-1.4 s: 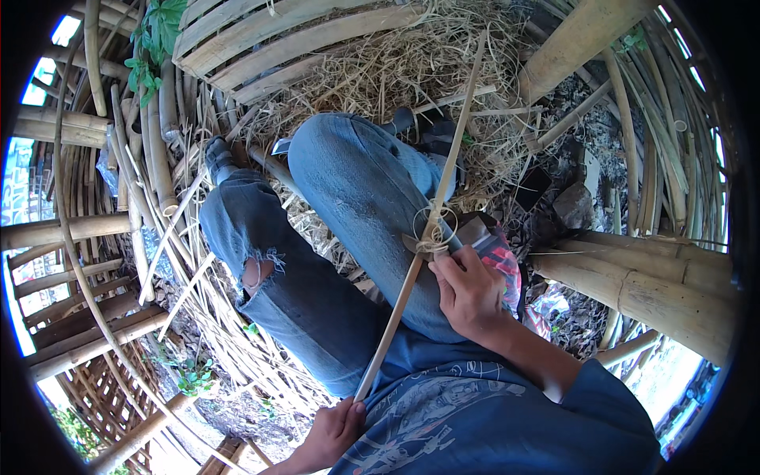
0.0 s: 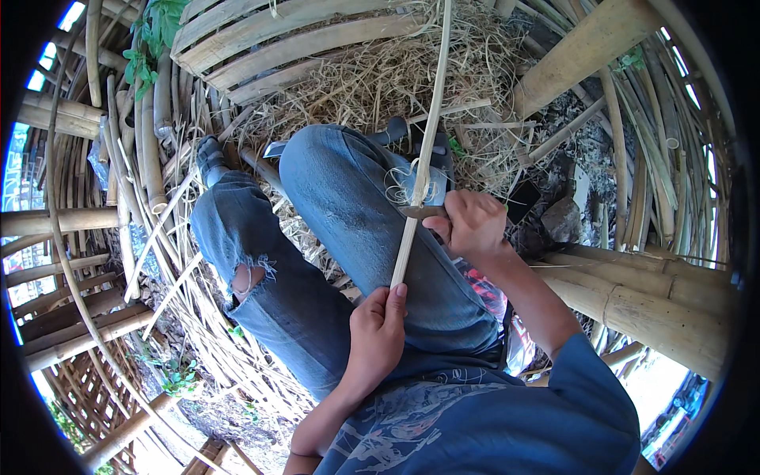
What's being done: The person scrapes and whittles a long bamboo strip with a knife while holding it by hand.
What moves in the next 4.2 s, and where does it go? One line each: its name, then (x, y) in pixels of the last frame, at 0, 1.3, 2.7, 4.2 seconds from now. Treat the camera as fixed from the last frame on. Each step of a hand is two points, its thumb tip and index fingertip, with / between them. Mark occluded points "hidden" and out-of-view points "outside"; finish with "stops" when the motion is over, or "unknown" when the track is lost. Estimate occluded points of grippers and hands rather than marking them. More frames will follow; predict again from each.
long thin bamboo strip: (426, 154) (431, 133) stops
small knife: (432, 213) (439, 179) (439, 193) (426, 193)
right hand: (421, 220)/(457, 214) (443, 187)/(450, 203) (447, 200)/(446, 208) (436, 201)/(443, 210)

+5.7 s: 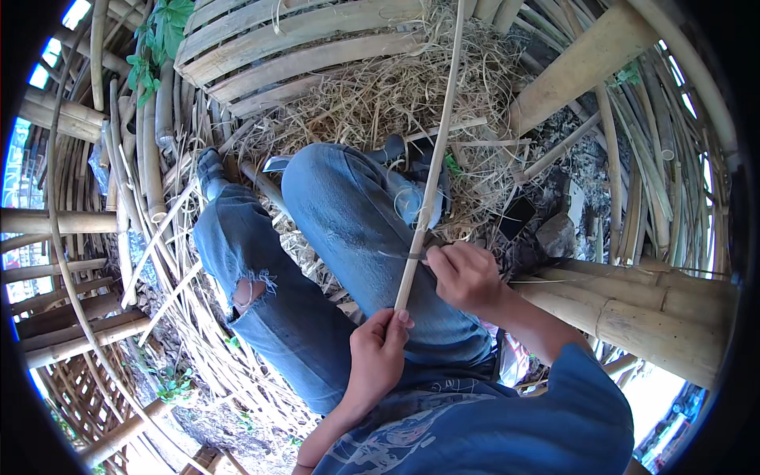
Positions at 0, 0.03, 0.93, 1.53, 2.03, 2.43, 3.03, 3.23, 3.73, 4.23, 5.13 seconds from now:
long thin bamboo strip: (438, 157) (436, 157) (437, 154) (444, 152) (447, 164) (448, 164) (438, 164) (440, 160) (427, 205) (393, 229) (390, 277)
small knife: (423, 258) (431, 244) (421, 256) (452, 238) (422, 261) (427, 247) (455, 186) (526, 146) (452, 194) (396, 275) (403, 262)
left hand: (402, 311)/(409, 325) (401, 311)/(408, 325) (407, 314)/(407, 320) (403, 316)/(407, 315) (394, 312)/(406, 320) (396, 310)/(408, 320) (396, 311)/(408, 320) (398, 310)/(409, 321) (392, 310)/(409, 321) (377, 280)/(396, 306) (357, 362)/(368, 386)
right hand: (447, 247)/(444, 243) (450, 242)/(445, 239) (459, 246)/(453, 246) (471, 232)/(467, 228) (435, 264)/(433, 256) (431, 258)/(438, 250) (465, 204)/(475, 206) (516, 155)/(512, 167) (422, 205)/(422, 217) (403, 282)/(417, 280) (406, 273)/(422, 274)

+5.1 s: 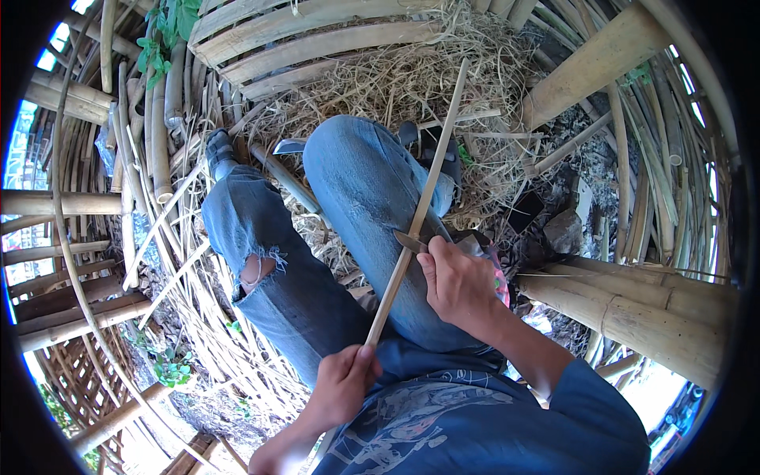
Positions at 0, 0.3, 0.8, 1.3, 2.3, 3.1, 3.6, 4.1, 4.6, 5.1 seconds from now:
long thin bamboo strip: (404, 261) (383, 307) (322, 376) (396, 269) (406, 255) (364, 329) (292, 371) (398, 245) (417, 234) (422, 234)
small knife: (418, 246) (421, 243) (431, 235) (484, 254) (417, 257) (424, 250) (447, 236) (442, 265) (413, 260) (418, 262)
left hand: (367, 346)/(376, 372) (328, 406)/(335, 423) outside (321, 375)/(327, 392) (384, 288)/(389, 319) (280, 427)/(288, 446) (213, 454)/(214, 445) (343, 317)/(346, 327) (387, 290)/(379, 288) (389, 307)/(386, 299)
right hand: (420, 257)/(436, 259) (423, 255)/(439, 256) (431, 248)/(444, 252) (480, 270)/(470, 273) (415, 267)/(436, 272) (425, 262)/(442, 268) (443, 251)/(456, 260) (441, 272)/(447, 269) (415, 271)/(432, 276) (416, 271)/(435, 276)

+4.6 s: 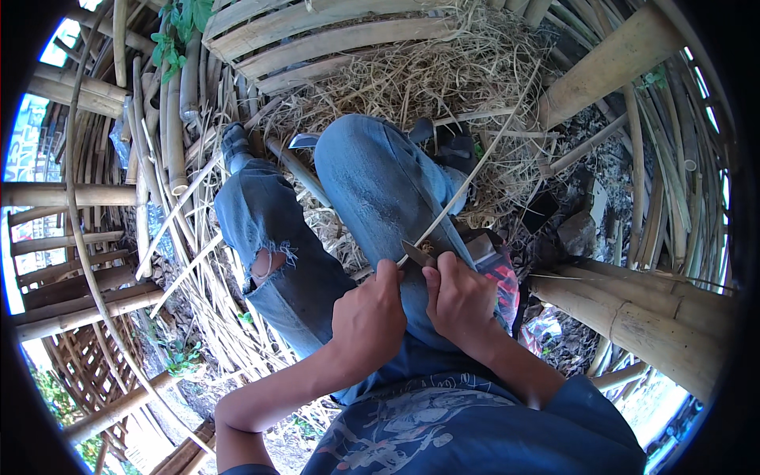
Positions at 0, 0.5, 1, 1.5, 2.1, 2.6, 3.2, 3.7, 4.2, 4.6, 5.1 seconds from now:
long thin bamboo strip: (427, 232) (433, 231) (421, 280) (381, 332) (232, 274) (412, 231) (431, 230) (423, 253) (411, 271) (388, 305) (372, 329)
small knife: (423, 258) (428, 260) (444, 239) (447, 238) (461, 238) (453, 244) (430, 254) (432, 251) (429, 249) (435, 243) (438, 243)
left hand: (396, 287)/(389, 284) (398, 304)/(395, 295) (370, 371)/(367, 362) (282, 437)/(288, 433) (262, 414)/(266, 401) (403, 279)/(393, 290) (412, 279)/(402, 295) (400, 313)/(392, 323) (377, 355)/(365, 363) (339, 406)/(331, 411) (319, 433)/(310, 435)
right hand: (425, 268)/(442, 274) (426, 268)/(445, 274) (448, 253)/(457, 260) (450, 251)/(459, 258) (462, 248)/(465, 256) (453, 258)/(458, 261) (432, 265)/(448, 273) (433, 262)/(450, 270) (430, 262)/(448, 269) (439, 254)/(453, 264) (431, 256)/(451, 265)

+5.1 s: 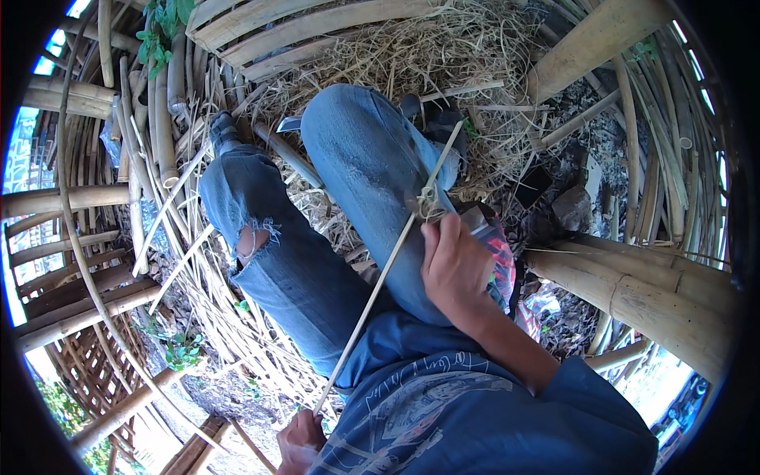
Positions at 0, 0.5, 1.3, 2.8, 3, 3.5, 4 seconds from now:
long thin bamboo strip: (367, 309) (357, 318) (385, 282) (385, 258) (365, 225) (417, 233) (400, 236)
small knife: (427, 215) (416, 221) (424, 213) (538, 177) (479, 231) (467, 229) (439, 190)
left hand: (317, 418)/(309, 420) (314, 436)/(304, 430) (370, 316)/(384, 338) (363, 279)/(376, 312) (351, 259)/(358, 296) (387, 253)/(377, 299) (381, 298)/(390, 305)
right hand: (421, 228)/(442, 237) (416, 230)/(438, 239) (430, 225)/(446, 233) (531, 189)/(531, 195) (445, 251)/(452, 236) (436, 217)/(438, 202) (428, 211)/(439, 190)

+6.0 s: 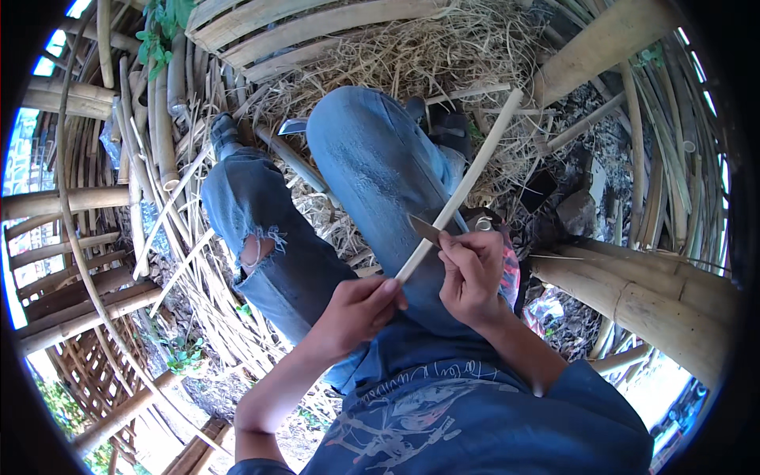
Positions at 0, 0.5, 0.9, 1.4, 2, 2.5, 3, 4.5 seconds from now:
long thin bamboo strip: (425, 246) (420, 248) (397, 290) (321, 344) (411, 230) (395, 265) (377, 310) (435, 229)
small knife: (431, 234) (427, 230) (434, 226) (442, 222) (430, 232) (432, 232) (430, 234) (474, 201)
left hand: (390, 279)/(397, 308) (393, 280)/(398, 315) (353, 345)/(359, 372) (289, 407)/(302, 426) (387, 269)/(394, 295) (363, 324)/(372, 348) (341, 383)/(352, 404) (393, 295)/(407, 320)
right hand: (441, 249)/(440, 240) (443, 246)/(435, 232) (442, 239)/(444, 241) (450, 236)/(454, 235) (440, 242)/(450, 246) (439, 240)/(449, 247) (440, 242)/(448, 252) (448, 211)/(448, 222)

